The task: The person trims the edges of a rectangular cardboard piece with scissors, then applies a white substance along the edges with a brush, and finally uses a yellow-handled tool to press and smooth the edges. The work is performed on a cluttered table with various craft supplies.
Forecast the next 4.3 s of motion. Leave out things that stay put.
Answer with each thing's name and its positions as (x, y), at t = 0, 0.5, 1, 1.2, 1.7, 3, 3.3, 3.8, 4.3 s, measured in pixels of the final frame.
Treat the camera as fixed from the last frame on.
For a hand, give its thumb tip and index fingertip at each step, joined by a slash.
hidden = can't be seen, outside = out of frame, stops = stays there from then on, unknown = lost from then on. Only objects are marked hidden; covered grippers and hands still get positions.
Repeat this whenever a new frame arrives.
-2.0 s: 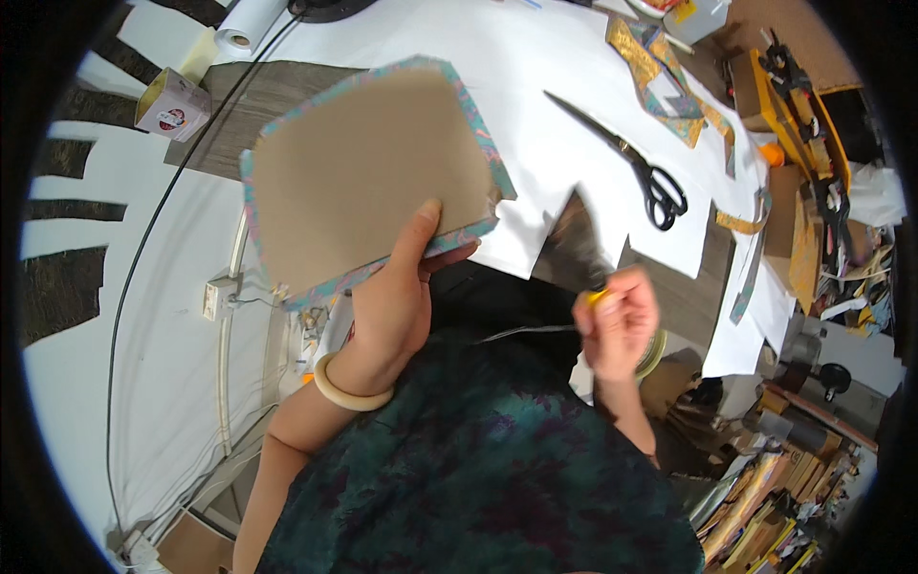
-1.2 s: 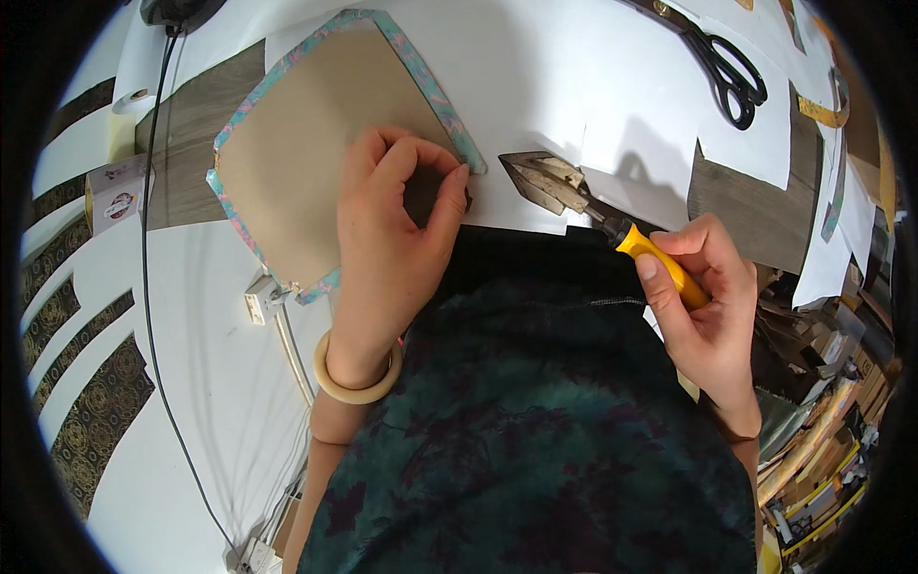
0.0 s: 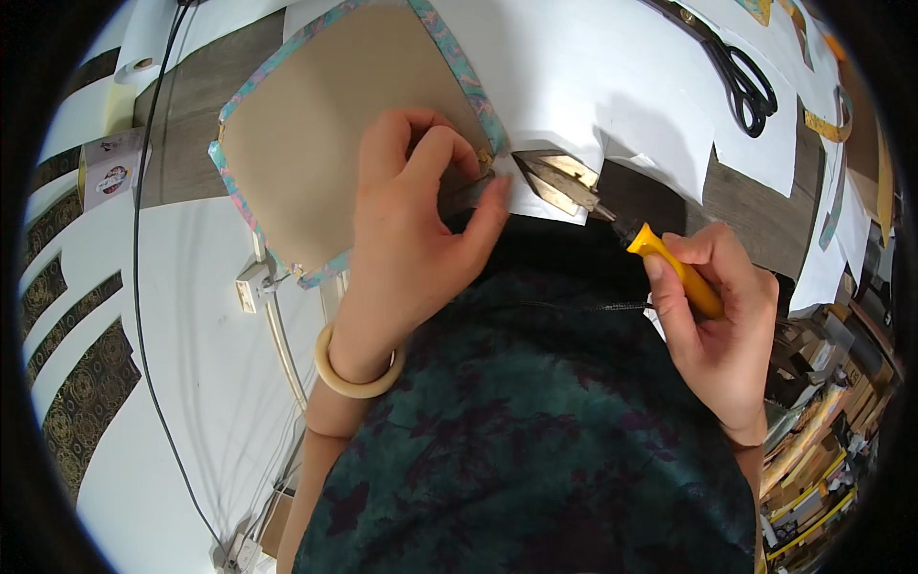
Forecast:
fabric-covered cardboard panel: (344, 139) (345, 139) (344, 138) (341, 141) (338, 138) (342, 144) (326, 180) (297, 182) (233, 160)
yellow-handled mini iron: (621, 227) (611, 229) (591, 223) (589, 219) (622, 222) (665, 148) (674, 140) (647, 173) (622, 238)
left hand: (481, 180)/(466, 174) (468, 167)/(463, 164) (460, 168)/(459, 160) (443, 165)/(449, 152) (421, 194)/(441, 162) (418, 217)/(386, 187) (429, 320)/(441, 329) (344, 231)/(361, 203) (301, 269)/(300, 173)
right hand: (651, 259)/(674, 262) (646, 262)/(666, 261) (630, 251)/(651, 256) (630, 249)/(652, 258) (653, 254)/(672, 257) (687, 195)/(685, 181) (692, 184)/(682, 180) (668, 211)/(659, 211) (613, 277)/(637, 235)

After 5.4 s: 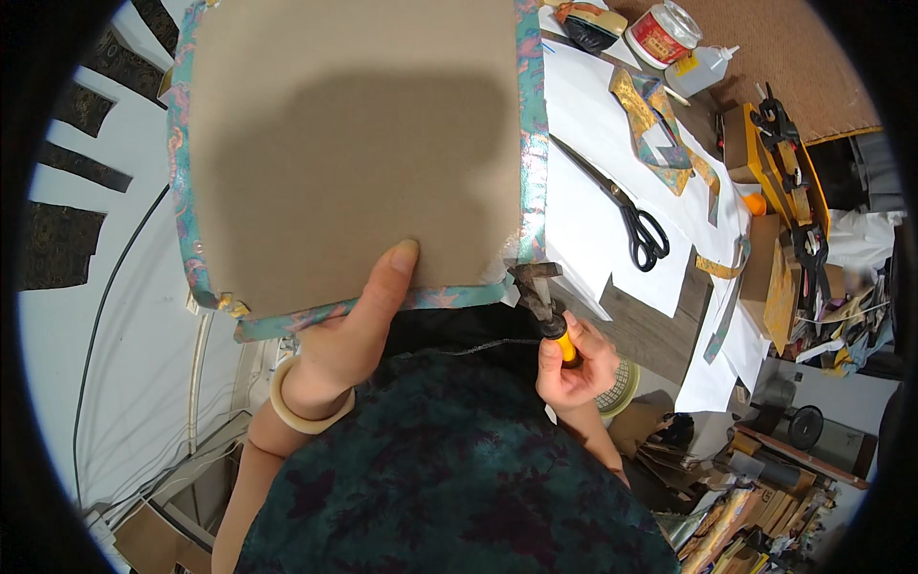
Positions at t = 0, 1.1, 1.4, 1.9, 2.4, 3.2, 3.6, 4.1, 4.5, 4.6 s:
fabric-covered cardboard panel: (359, 151) (369, 159) (356, 162) (401, 159) (389, 195) (424, 181) (422, 181) (417, 181) stops
yellow-handled mini iron: (551, 321) (540, 321) (545, 323) (542, 319) (578, 297) (558, 299) (544, 293) (530, 278) (527, 272) (527, 271)
left hand: (403, 256)/(403, 229) (451, 271)/(445, 239) (445, 275)/(442, 244) (440, 265)/(431, 216) (412, 244)/(411, 230) (463, 242)/(461, 234) (459, 236)/(457, 232) (454, 231)/(453, 228) stops
right hand: (540, 336)/(565, 317) (555, 338)/(551, 334) (561, 341)/(559, 335) (555, 335)/(552, 330) (591, 317)/(591, 315) (576, 320)/(585, 316) (567, 315)/(578, 309) (560, 298)/(572, 299) (553, 294)/(567, 298) (552, 292)/(567, 295)

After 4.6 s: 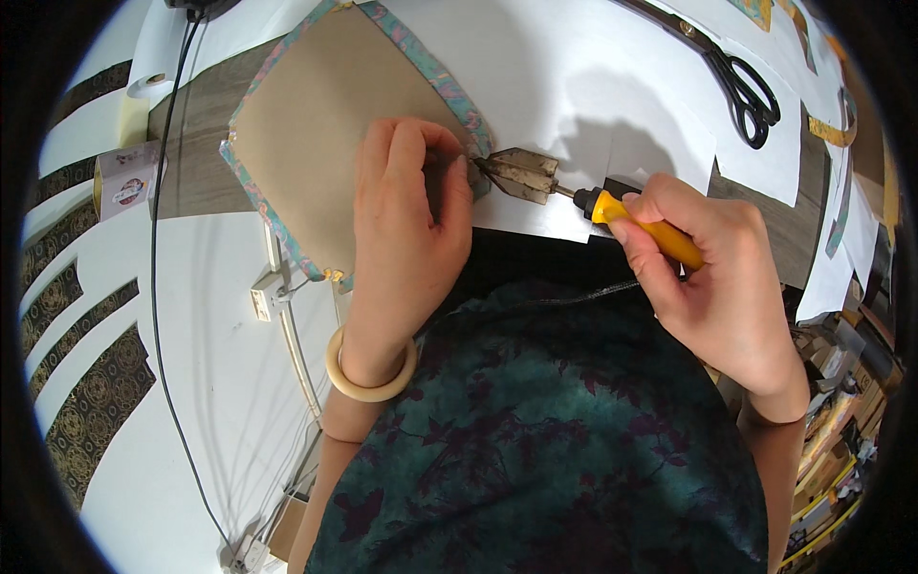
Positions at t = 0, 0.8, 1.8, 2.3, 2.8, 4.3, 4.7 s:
fabric-covered cardboard panel: (344, 141) (345, 141) (338, 143) (349, 142) (340, 129) (163, 78) (158, 95)
yellow-handled mini iron: (585, 199) (606, 214) (585, 206) (649, 166) (724, 217) (808, 167) hidden
left hand: (453, 167)/(451, 162) (465, 176)/(459, 173) (433, 174)/(443, 158) (279, 221)/(272, 222) (299, 254)/(321, 176) (312, 198)/(244, 105) (348, 270)/(254, 104)
right hand: (632, 227)/(656, 232) (654, 239)/(670, 242) (632, 228)/(655, 233) (678, 208)/(685, 198) (740, 260)/(704, 239) (809, 234)/(763, 207) (745, 170)/(776, 59)

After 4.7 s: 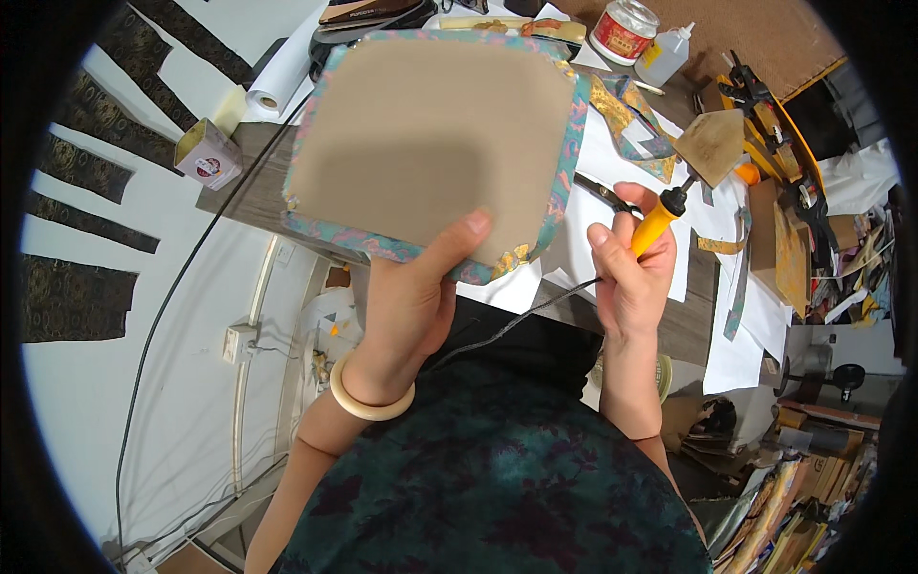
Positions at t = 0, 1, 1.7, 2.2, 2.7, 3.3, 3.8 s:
fabric-covered cardboard panel: (438, 148) (460, 239) (434, 264) (432, 313) (419, 333) (430, 318) (439, 320)
yellow-handled mini iron: (674, 198) (654, 189) (612, 234) (646, 242) (623, 256) (632, 262) (607, 272)
left hand: (480, 221)/(453, 173) (504, 184)/(459, 164) (484, 219)/(473, 184) (490, 289)/(476, 227) (497, 304)/(479, 254) (489, 296)/(455, 243) (502, 302)/(462, 242)
right hand: (594, 232)/(612, 191) (632, 217)/(616, 200) (643, 237)/(630, 245) (672, 234)/(651, 230) (648, 249)/(625, 241) (658, 258)/(633, 251) (634, 268)/(612, 263)

